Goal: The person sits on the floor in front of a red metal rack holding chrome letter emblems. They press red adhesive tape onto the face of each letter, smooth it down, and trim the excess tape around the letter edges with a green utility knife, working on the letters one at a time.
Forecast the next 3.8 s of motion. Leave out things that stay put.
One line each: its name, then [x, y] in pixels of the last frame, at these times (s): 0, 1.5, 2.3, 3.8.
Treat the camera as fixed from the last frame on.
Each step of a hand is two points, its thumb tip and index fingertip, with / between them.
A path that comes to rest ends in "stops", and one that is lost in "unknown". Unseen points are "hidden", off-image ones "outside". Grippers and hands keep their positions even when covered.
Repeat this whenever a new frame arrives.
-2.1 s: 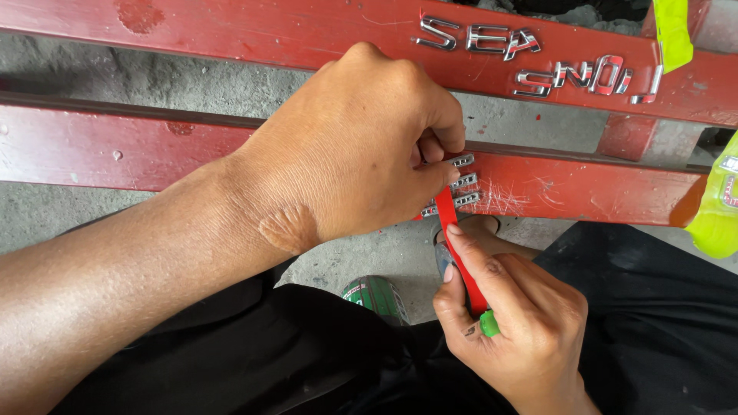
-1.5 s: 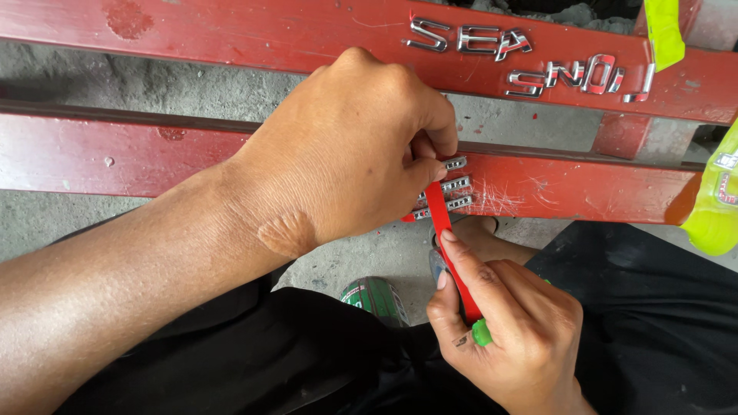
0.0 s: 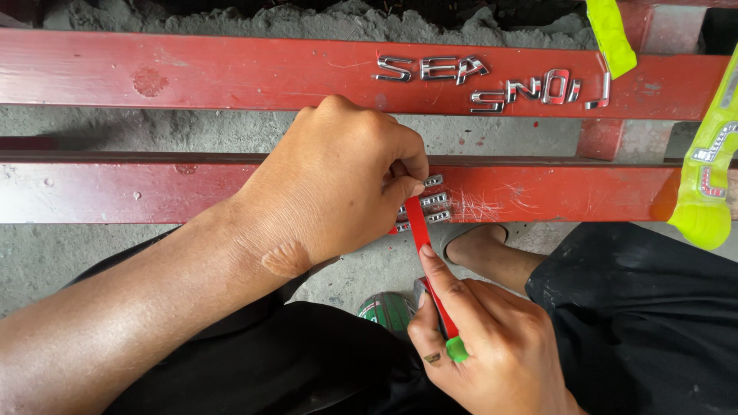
chrome three-bar letter emblem: [424, 202] [435, 193] [469, 222] [470, 200]
roll of red adhesive tape: [434, 305] [479, 271] [556, 218] [581, 206]
green utility knife: [457, 349] [517, 318] [618, 195] [552, 277]
left hand: [406, 181]/[410, 178] [426, 197]/[434, 156] [469, 260]/[476, 190] [428, 245]/[459, 216]
right hand: [429, 301]/[429, 242] [479, 270]/[478, 234] [567, 205]/[557, 167] [528, 280]/[545, 239]

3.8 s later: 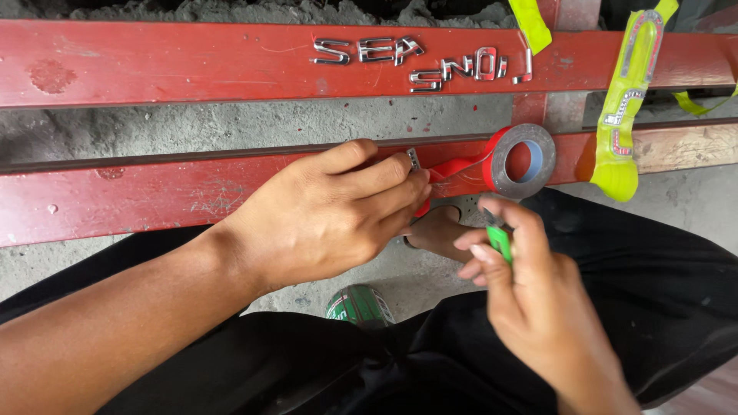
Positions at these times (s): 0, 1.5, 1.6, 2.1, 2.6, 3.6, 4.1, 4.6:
chrome three-bar letter emblem: [416, 173] [413, 179] [413, 176] [426, 164] [398, 191] [401, 194] stops
green utility knife: [498, 239] [442, 208] [449, 208] [477, 221] [443, 226] [432, 215] stops
left hand: [381, 222]/[408, 190] [384, 217]/[404, 199] [386, 216]/[411, 198] [424, 189]/[441, 166] [403, 228]/[413, 153] [393, 224]/[399, 166] stops
right hand: [478, 244]/[488, 204] [439, 219]/[445, 224] [443, 219]/[448, 224] [466, 233]/[456, 221] [438, 235]/[448, 222] [444, 248]/[448, 204] [443, 248]/[443, 202] [442, 244]/[440, 199]

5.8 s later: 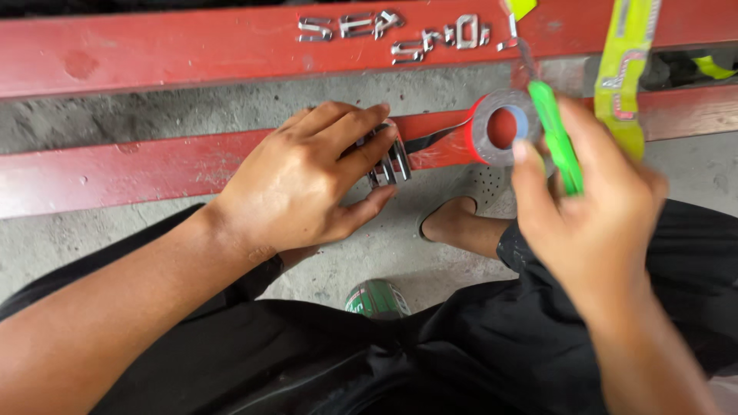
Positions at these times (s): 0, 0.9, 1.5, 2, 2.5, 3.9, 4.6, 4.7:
green utility knife: [553, 129] [568, 130] [428, 200] [415, 195] [414, 196] [425, 220] [417, 208] [415, 207]
left hand: [386, 191]/[387, 133] [389, 204]/[373, 118] [365, 150]/[373, 126] [369, 144]/[375, 123] [367, 147]/[377, 123] [375, 156]/[371, 114] [379, 197]/[379, 112] [380, 196]/[379, 112]
right hand: [517, 154]/[547, 107] [527, 142]/[530, 100] [423, 214]/[417, 198] [419, 214]/[412, 207] [418, 212]/[409, 203] [423, 238]/[431, 195] stops

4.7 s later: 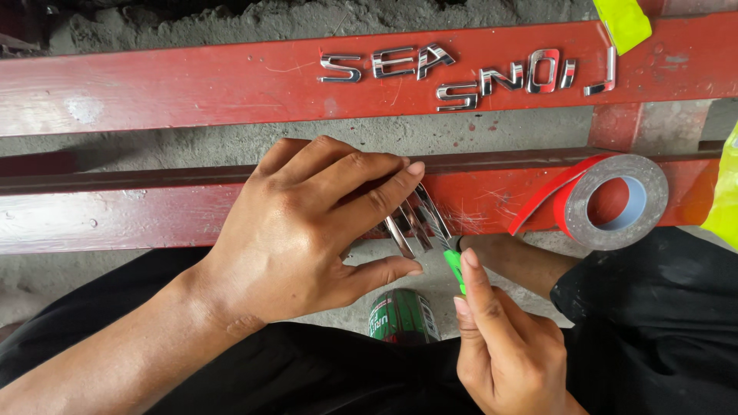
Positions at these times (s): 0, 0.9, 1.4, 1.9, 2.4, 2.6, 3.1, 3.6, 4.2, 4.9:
chrome three-bar letter emblem: [413, 214] [423, 219] [425, 221] [423, 223] [424, 222] [423, 220] [425, 226] [435, 228] [448, 222] [454, 215]
green utility knife: [454, 264] [451, 264] [448, 262] [450, 261] [449, 258] [449, 258] [494, 278] [481, 263] [488, 254] [485, 253]
left hand: [410, 267]/[417, 170] [417, 266]/[425, 170] [417, 269]/[425, 171] [417, 263]/[424, 168] [416, 265]/[422, 164] [415, 265]/[422, 165] [425, 275]/[431, 168] [423, 271]/[427, 168] [430, 267]/[410, 191] [405, 215]/[391, 193]
right hand: [458, 297]/[471, 251] [459, 294]/[465, 252] [462, 293]/[462, 249] [462, 299]/[462, 249] [465, 304]/[462, 252] [464, 306]/[461, 256] [502, 325]/[509, 280] [491, 300]/[493, 258] [498, 297]/[495, 251] [502, 305]/[490, 251]

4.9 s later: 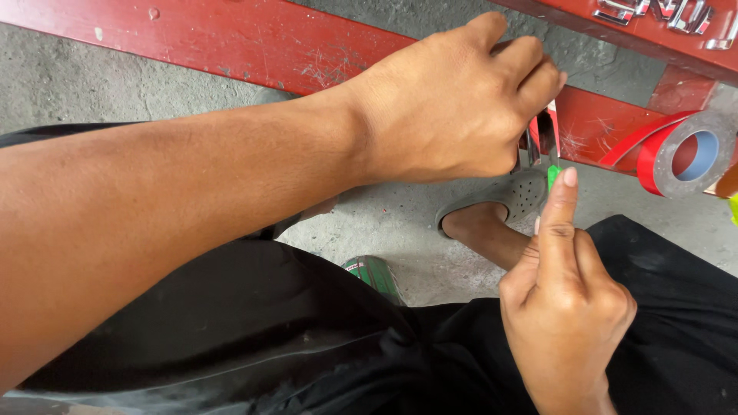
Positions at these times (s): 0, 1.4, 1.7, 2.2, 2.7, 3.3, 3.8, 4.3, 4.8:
chrome three-bar letter emblem: [537, 134] [533, 138] [533, 136] [535, 137] [545, 121] [553, 118] [557, 120] [556, 121] [550, 120]
green utility knife: [553, 176] [544, 180] [548, 185] [615, 270] [558, 202] [558, 170] [556, 167] [560, 178] [574, 224]
left hand: [481, 129]/[475, 103] [506, 173]/[553, 72] [502, 180]/[548, 73] [500, 185]/[557, 71] [526, 176]/[551, 64] [530, 170]/[554, 48] [528, 168]/[547, 66] [529, 166]/[547, 57] [523, 174]/[561, 57]
right hand: [547, 233]/[571, 169] [557, 242]/[561, 181] [555, 240]/[567, 186] [599, 291]/[640, 247] [552, 234]/[577, 182] [554, 215]/[573, 163] [557, 221]/[570, 164] [566, 238]/[573, 184] [571, 257]/[597, 208]

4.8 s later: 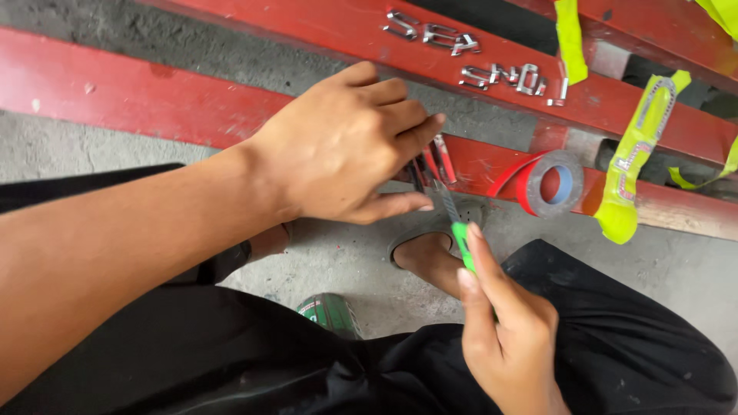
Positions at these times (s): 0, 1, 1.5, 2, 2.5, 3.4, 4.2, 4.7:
chrome three-bar letter emblem: [430, 163] [420, 165] [420, 169] [419, 166] [432, 166] [581, 265] [729, 224] [728, 236]
green utility knife: [464, 244] [424, 222] [424, 218] [490, 293] [556, 234] [710, 236] outside outside
left hand: [416, 206]/[430, 115] [405, 215]/[429, 125] [407, 214]/[427, 127] [408, 211]/[427, 124] [418, 225]/[456, 124] [619, 369]/[624, 212] outside outside
right hand: [466, 272]/[476, 229] [426, 250]/[429, 204] [430, 250]/[431, 203] [485, 319]/[494, 271] [533, 267]/[528, 253] [583, 268]/[625, 306] [651, 261]/[689, 324] [650, 261]/[691, 327]

